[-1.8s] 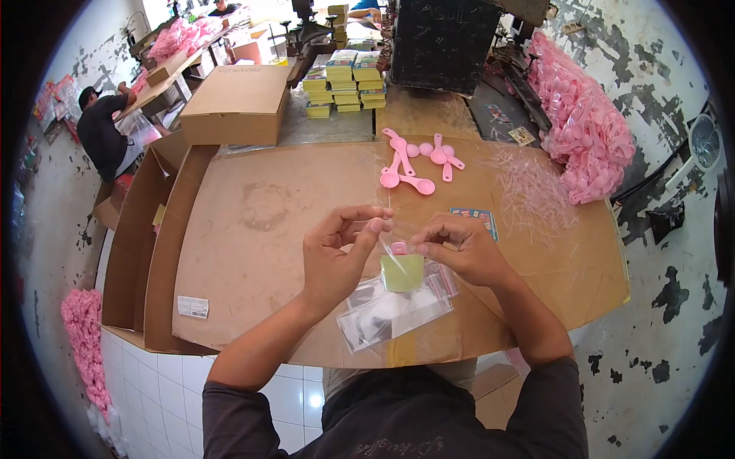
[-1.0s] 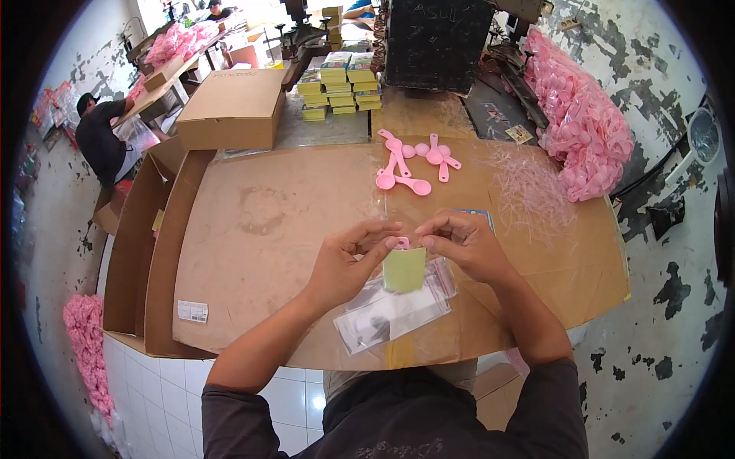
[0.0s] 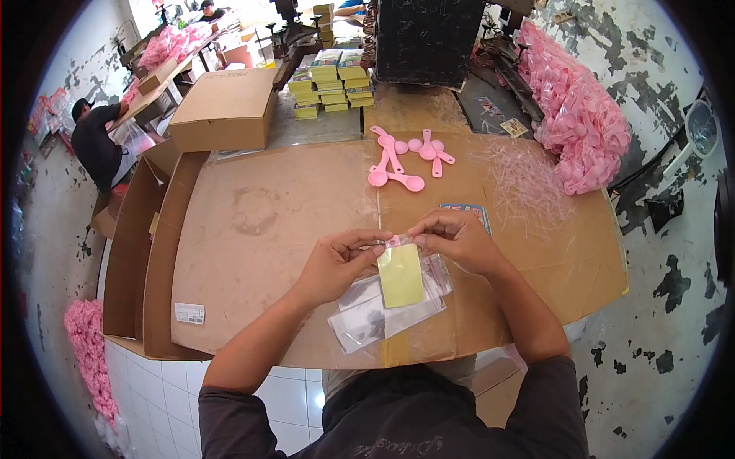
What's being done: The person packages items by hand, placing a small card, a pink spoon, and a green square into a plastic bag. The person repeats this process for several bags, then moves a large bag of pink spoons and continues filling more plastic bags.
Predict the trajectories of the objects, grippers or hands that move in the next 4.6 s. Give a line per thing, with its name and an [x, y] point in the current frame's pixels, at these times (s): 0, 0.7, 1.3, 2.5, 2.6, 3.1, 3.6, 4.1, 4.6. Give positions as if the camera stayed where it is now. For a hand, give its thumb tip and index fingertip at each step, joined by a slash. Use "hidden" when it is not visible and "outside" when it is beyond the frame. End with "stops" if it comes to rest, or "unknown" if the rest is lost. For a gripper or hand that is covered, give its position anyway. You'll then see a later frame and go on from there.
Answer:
clear packet with card and pink spoon: [401, 273] [393, 251] hidden hidden hidden hidden hidden hidden hidden
blue picture card with green back: [470, 213] [470, 213] [459, 221] [430, 227] [429, 225] [396, 258] [362, 270] [367, 270] [365, 279]
clear plastic bag: hidden hidden hidden [380, 258] [378, 259] [391, 273] [376, 259] [378, 263] [374, 276]
pink plastic spoon: [408, 181] [408, 181] [408, 181] [408, 181] [408, 181] [408, 181] [407, 187] [404, 209] [389, 215]
left hand: [379, 248]/[389, 237] [376, 248]/[380, 226] [308, 200]/[306, 190] [388, 256]/[381, 217] [389, 258]/[379, 217] [394, 272]/[391, 227] [374, 246]/[378, 231] [376, 248]/[381, 236] [376, 244]/[384, 235]
right hand: [417, 240]/[410, 234] [413, 238]/[403, 226] [470, 222]/[467, 202] [441, 232]/[435, 210] [445, 229]/[438, 205] [413, 243]/[407, 228] [401, 193]/[403, 182] [401, 203]/[396, 171] [391, 204]/[398, 168]

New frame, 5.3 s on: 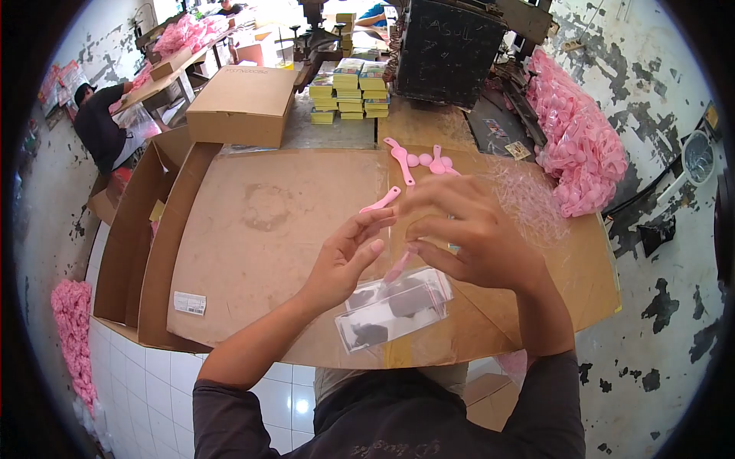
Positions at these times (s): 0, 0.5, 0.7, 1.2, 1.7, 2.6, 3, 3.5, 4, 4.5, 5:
blue picture card with green back: [392, 272] [398, 267] [387, 279] [387, 275] [388, 262] [402, 268] [406, 269] [404, 264] [341, 195] hidden hidden
clear plastic bag: [397, 264] [397, 261] [387, 273] [387, 271] [387, 257] [402, 269] [406, 270] [404, 266] [343, 200] hidden hidden
pink plastic spoon: [397, 267] hidden hidden hidden hidden [401, 286] [406, 288] [405, 284] [357, 222] hidden hidden
blue picture card with green back: [487, 224] [487, 224] [487, 224] [487, 224] [487, 224] [487, 224] [487, 224] [487, 224] [487, 224] [470, 229] [464, 229]
left hand: [383, 244]/[388, 211] [390, 247]/[399, 226] [384, 246]/[389, 219] [388, 251]/[391, 220] [377, 229]/[383, 210] [385, 243]/[394, 230] [382, 250]/[393, 238] [382, 247]/[392, 235] [320, 203]/[325, 187] [406, 303]/[408, 273] [399, 281]/[402, 251]
right hand: [419, 241]/[418, 229] [412, 237]/[410, 222] [406, 232]/[403, 215] [439, 191]/[447, 182] [527, 186]/[525, 167] [421, 240]/[412, 234] [429, 243]/[419, 237] [421, 248]/[412, 232] [442, 216]/[437, 200] [473, 229]/[474, 214] [470, 230]/[471, 223]

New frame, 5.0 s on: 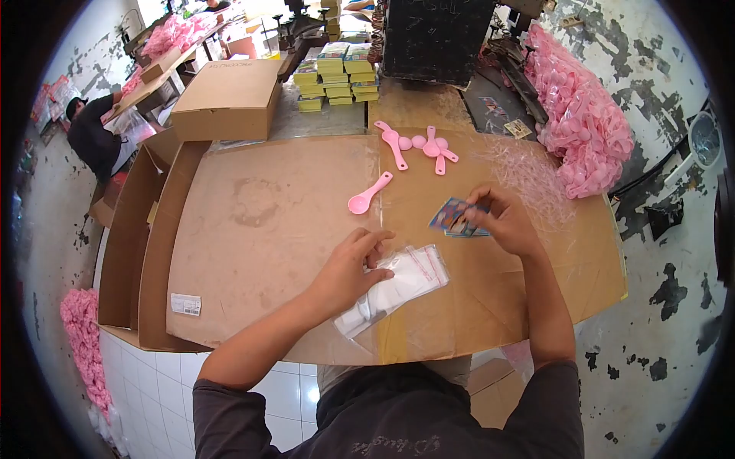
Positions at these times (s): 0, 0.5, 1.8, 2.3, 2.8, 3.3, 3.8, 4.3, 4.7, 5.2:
blue picture card with green back: [457, 217] [420, 280] [425, 216] [379, 243] [341, 234] [333, 240] [347, 258] [339, 297] [332, 312] hidden
clear plastic bag: [388, 281] [374, 288] [362, 263] [373, 259] [354, 234] [348, 228] [357, 258] [354, 284] [354, 290] [371, 274]
pink plastic spoon: [369, 195] [369, 195] [369, 195] [369, 195] [369, 195] [365, 201] [387, 205] [371, 243] [368, 263] [371, 274]
left hand: [391, 273]/[393, 242] [384, 263]/[388, 246] [372, 238]/[367, 213] [380, 253]/[376, 216] [353, 219]/[352, 201] [346, 213]/[348, 203] [362, 230]/[370, 228] [372, 241]/[385, 240] [368, 251]/[388, 261] [357, 241]/[374, 217]
right hand: [466, 216]/[467, 209] [425, 285]/[422, 279] [439, 214]/[434, 197] [400, 224]/[398, 207] [371, 215]/[364, 203] [378, 195]/[367, 184] [402, 203]/[377, 193] [388, 228]/[358, 216] [390, 229]/[356, 182] [369, 249]/[364, 243]

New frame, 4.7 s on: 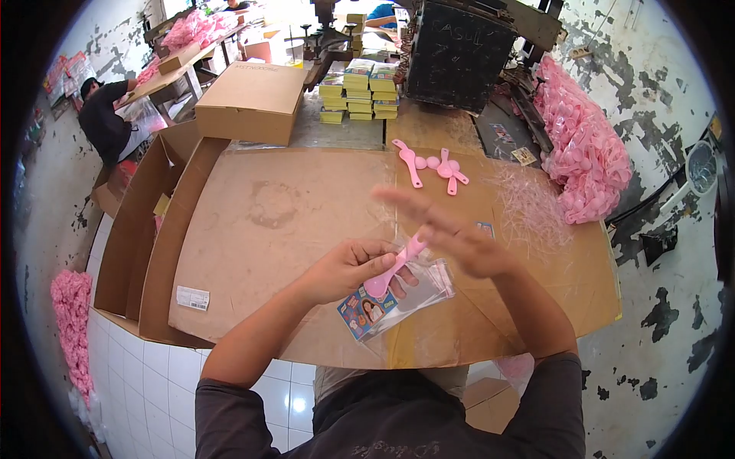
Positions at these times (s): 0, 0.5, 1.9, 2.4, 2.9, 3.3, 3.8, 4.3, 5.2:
blue picture card with green back: [366, 306] hidden [381, 290] [391, 267] [405, 270] [406, 271] [407, 278] [404, 273] [171, 195]
clear plastic bag: [377, 293] [397, 278] [385, 281] [391, 261] [405, 263] [407, 264] [408, 270] [406, 265] [173, 193]
pink plastic spoon: [394, 267] [397, 278] [395, 261] [391, 244] [408, 246] [409, 247] [411, 249] [407, 244] [172, 190]
left hand: [393, 257]/[409, 267] [386, 247]/[398, 227] [391, 252]/[391, 214] [383, 231]/[391, 218] [390, 243]/[397, 233] [385, 243]/[392, 233] [383, 248]/[391, 239] [384, 243]/[388, 232] [269, 170]/[276, 160]
right hand: [418, 237]/[389, 193] [402, 252]/[398, 246] [426, 192]/[429, 180] [541, 194]/[540, 173] [418, 241]/[412, 228] [427, 242]/[421, 234] [430, 246]/[420, 240] [419, 254]/[410, 237] [485, 236]/[486, 223]

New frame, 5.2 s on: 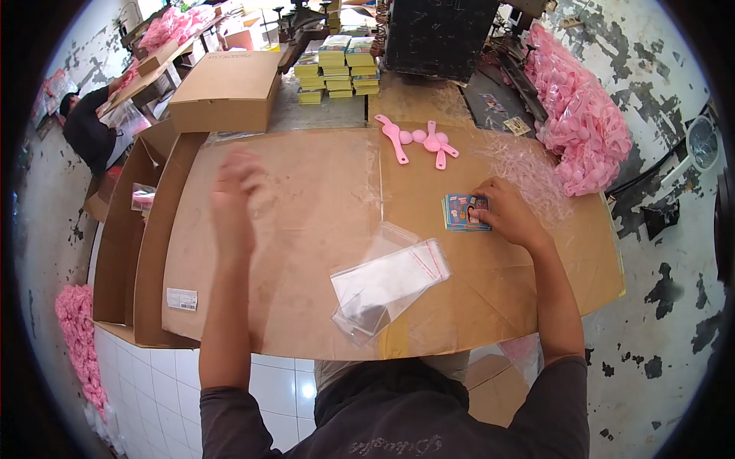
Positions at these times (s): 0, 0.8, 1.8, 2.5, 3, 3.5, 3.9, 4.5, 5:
blue picture card with green back: [466, 210] [409, 256] [378, 217] [351, 250] [349, 247] [354, 272] [348, 280] [355, 278] [348, 277]
clear plastic bag: [382, 258] [375, 247] [376, 246] [373, 244] [369, 249] [372, 265] [373, 267] [374, 270] [372, 263]
pink plastic spoon: [441, 154] [441, 154] [441, 154] [442, 151] [415, 195] [396, 215] [406, 199] [398, 215] [418, 191]
left hand: [238, 160]/[246, 149] [366, 227]/[366, 211] [371, 228]/[370, 203] [367, 225]/[372, 213] [370, 227]/[373, 210] [378, 233]/[385, 218] [381, 239]/[385, 218] [379, 241]/[388, 228] [376, 235]/[383, 219]
right hand: [478, 212]/[479, 198] [425, 256]/[416, 247] [405, 217]/[403, 190] [439, 162]/[443, 154] [444, 172]/[438, 179] [407, 193]/[395, 173] [422, 172]/[413, 153] [407, 193]/[397, 173] [439, 166]/[425, 146]

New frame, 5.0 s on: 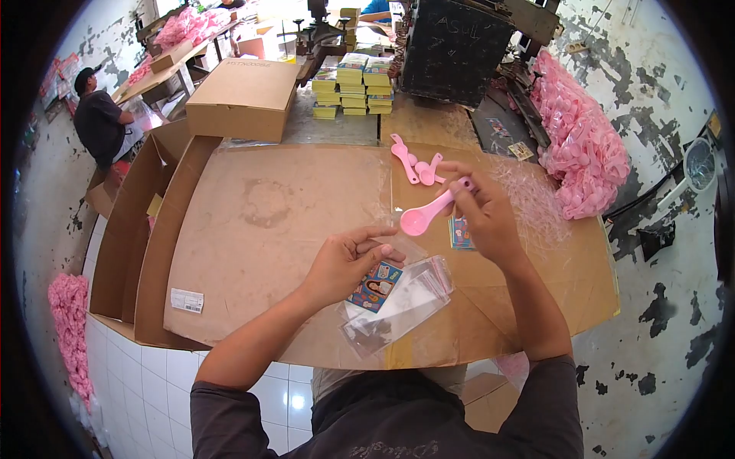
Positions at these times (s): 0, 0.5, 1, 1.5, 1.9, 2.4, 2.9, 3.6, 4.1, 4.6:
blue picture card with green back: [376, 285] [373, 289] [377, 292] [376, 301] [381, 299] [387, 296] [382, 296] [386, 280] [397, 279] [398, 274]
clear plastic bag: [381, 277] [379, 282] [381, 286] [380, 288] [385, 254] [387, 290] [384, 288] [388, 274] [397, 274] [398, 267]
pink plastic spoon: [432, 210] [426, 229] [414, 235] [377, 289] [397, 239] hidden hidden hidden hidden [395, 244]
left hand: [390, 249]/[396, 235] [392, 254]/[396, 239] [394, 254]/[401, 243] [388, 256]/[405, 247] [388, 261]/[392, 220] [386, 258]/[383, 224] [390, 263]/[392, 228] [384, 248]/[382, 218] [391, 246]/[392, 237] [383, 241]/[390, 231]
right hand: [452, 188]/[440, 169] [438, 205]/[423, 192] [425, 212]/[409, 195] [411, 243]/[390, 231] [409, 233]/[404, 223] [393, 236]/[394, 221] [439, 223]/[437, 212] [544, 183]/[540, 180] [435, 256]/[428, 225] [415, 241]/[407, 233]

